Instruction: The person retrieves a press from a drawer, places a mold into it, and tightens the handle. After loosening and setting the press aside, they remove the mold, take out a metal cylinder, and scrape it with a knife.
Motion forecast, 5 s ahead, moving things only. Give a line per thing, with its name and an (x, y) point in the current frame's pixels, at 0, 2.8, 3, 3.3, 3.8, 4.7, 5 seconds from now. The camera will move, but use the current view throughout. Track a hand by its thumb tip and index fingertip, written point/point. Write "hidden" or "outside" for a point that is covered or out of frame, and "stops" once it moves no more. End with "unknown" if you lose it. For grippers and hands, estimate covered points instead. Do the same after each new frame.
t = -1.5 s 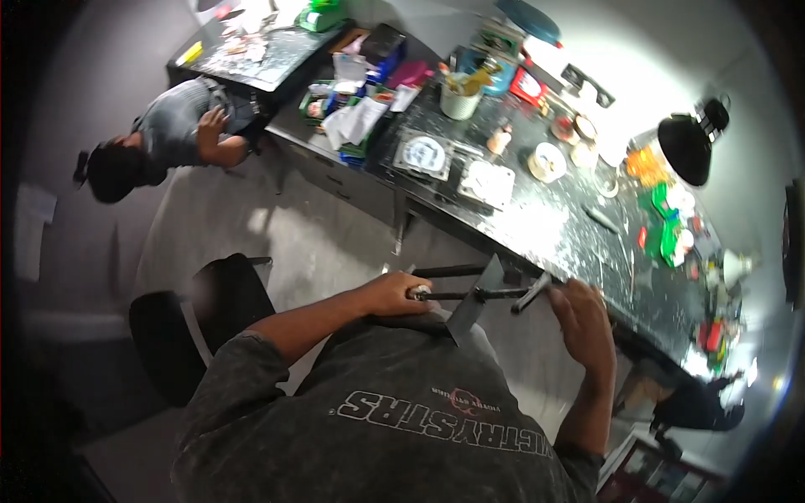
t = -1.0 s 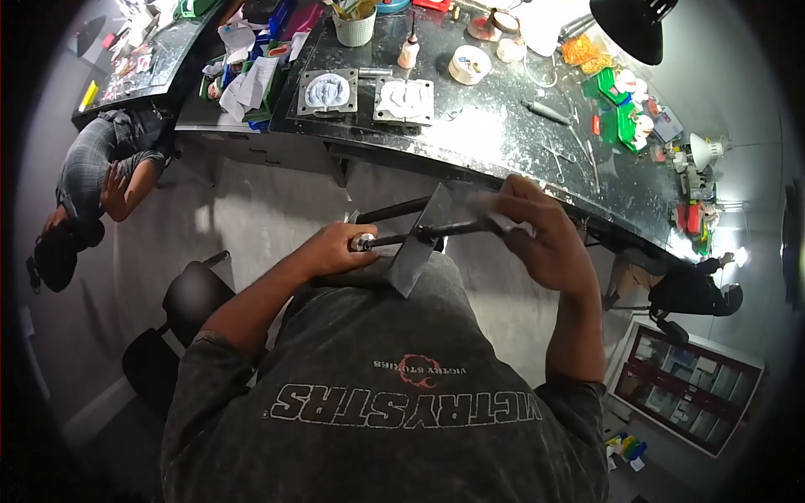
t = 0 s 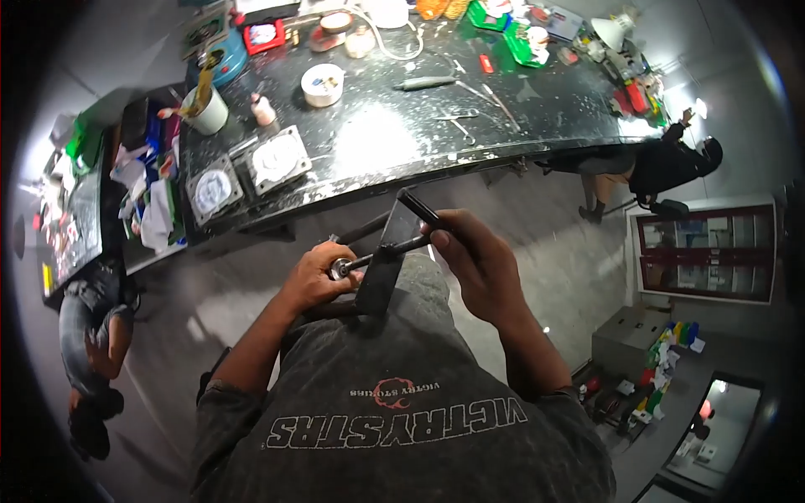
black metal screw press with T-handle: (387, 251) (480, 84) (469, 89) (438, 107) (468, 126) (545, 75) (537, 68)
small round metal cap: (338, 268) hidden hidden hidden (407, 172) (441, 129) (451, 116)
right hand: (432, 237)/(431, 219) (473, 82)/(496, 56) (464, 93)/(478, 99) (465, 87)/(468, 83) (516, 99)/(517, 91) (562, 74)/(556, 73) (553, 65)/(548, 66)

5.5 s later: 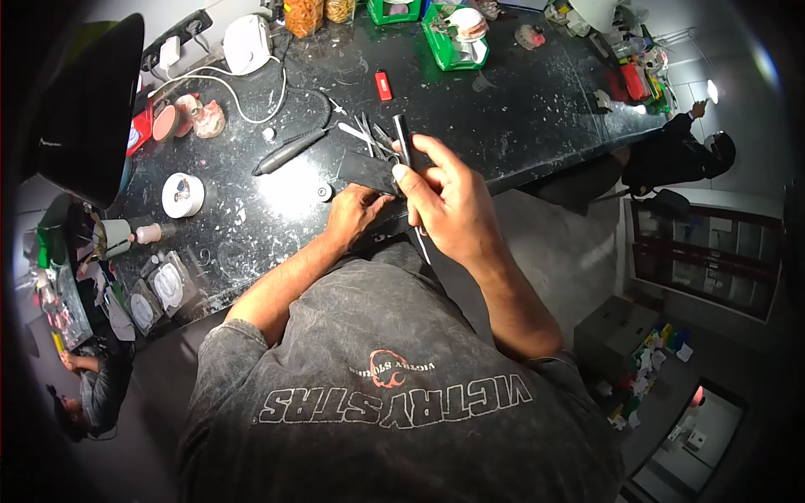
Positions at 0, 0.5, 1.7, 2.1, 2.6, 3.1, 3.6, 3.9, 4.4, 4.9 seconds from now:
black metal screw press with T-handle: (375, 172) (381, 170) (410, 65) (367, 31) (356, 34) (356, 25) (344, 39) (329, 28) (321, 12) (319, 9)
silver metal cylinder: (380, 198) (378, 206) (240, 296) (246, 284) (253, 269) (179, 262) (197, 249) (194, 255) (192, 263) (188, 275)
left hand: (390, 201)/(383, 192) (368, 205)/(372, 195) (264, 284)/(261, 266) (266, 289)/(260, 275) (272, 281)/(258, 270) (236, 267)/(214, 244) (241, 268)/(216, 258) (237, 274)/(214, 265) (230, 278)/(212, 267) (229, 285)/(210, 271)
right hand: (400, 167)/(404, 143) (418, 163)/(423, 147) (416, 10)/(434, 19) outside outside outside outside outside outside outside

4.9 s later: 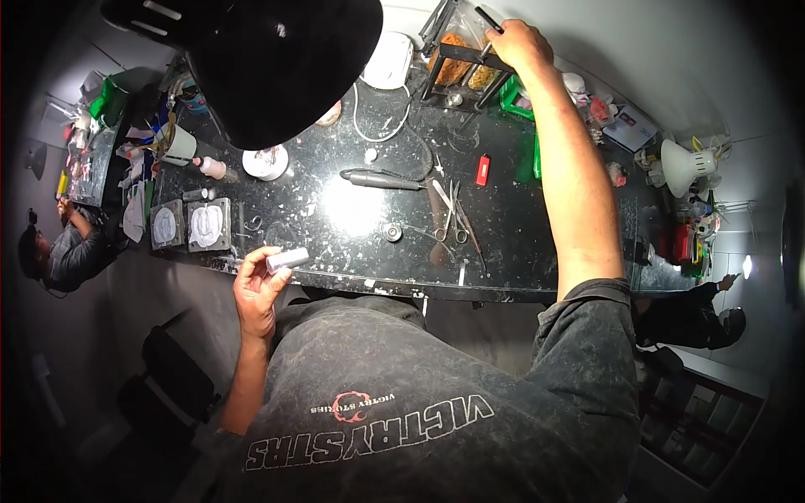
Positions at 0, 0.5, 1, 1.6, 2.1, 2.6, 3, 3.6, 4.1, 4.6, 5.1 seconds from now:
silver metal cylinder: (288, 259) (261, 278) (244, 294) (145, 316) (133, 309) (114, 253) (144, 262) (202, 314) (177, 337) (167, 337) (210, 329)
left hand: (283, 270)/(272, 248) (248, 266)/(266, 259) (227, 279)/(246, 283) (151, 322)/(140, 303) (139, 311)/(131, 294) (121, 259)/(123, 246) (144, 271)/(149, 258) (208, 319)/(211, 305) (174, 327)/(185, 336) (175, 331)/(178, 327) (205, 319)/(218, 311)
right hand: (488, 30)/(504, 29) (479, 24)/(512, 14) (545, 53)/(564, 53) (149, 321)/(151, 301) (135, 301)/(142, 297) (117, 251)/(125, 252) (149, 262)/(158, 265) (209, 307)/(218, 315) (235, 342)/(252, 335) (444, 248)/(448, 247) (448, 181)/(450, 180)

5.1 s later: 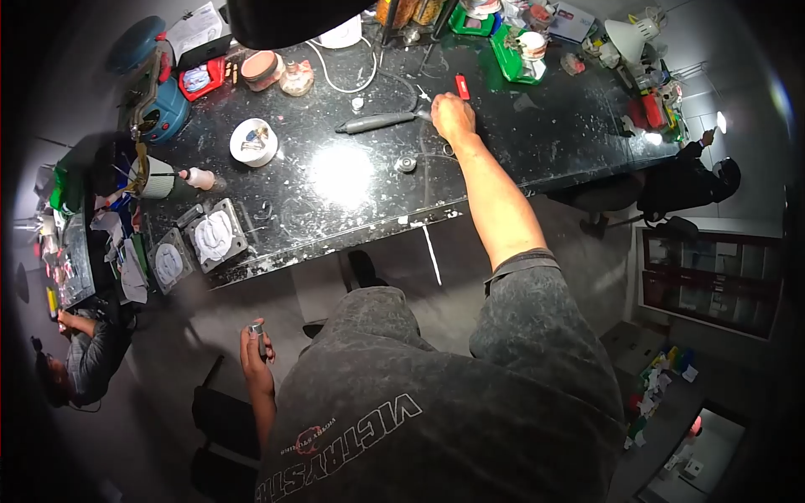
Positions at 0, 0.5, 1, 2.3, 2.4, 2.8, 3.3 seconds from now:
silver metal cylinder: (258, 340) (257, 334) (266, 333) (242, 383) (241, 399) (239, 459) outside
thin metal knife: (429, 103) (430, 115) (430, 126) (387, 145) (288, 223) (195, 441) outside
left hand: (249, 331)/(259, 317) (248, 329)/(259, 320) (260, 326)/(271, 321) (235, 380)/(244, 374) (235, 398)/(243, 391) (228, 459)/(233, 451) outside
right hand: (435, 104)/(437, 104) (427, 132)/(427, 121) (430, 136)/(428, 128) (387, 134)/(389, 155) (290, 209)/(297, 218) (201, 432)/(215, 429) outside/(243, 502)

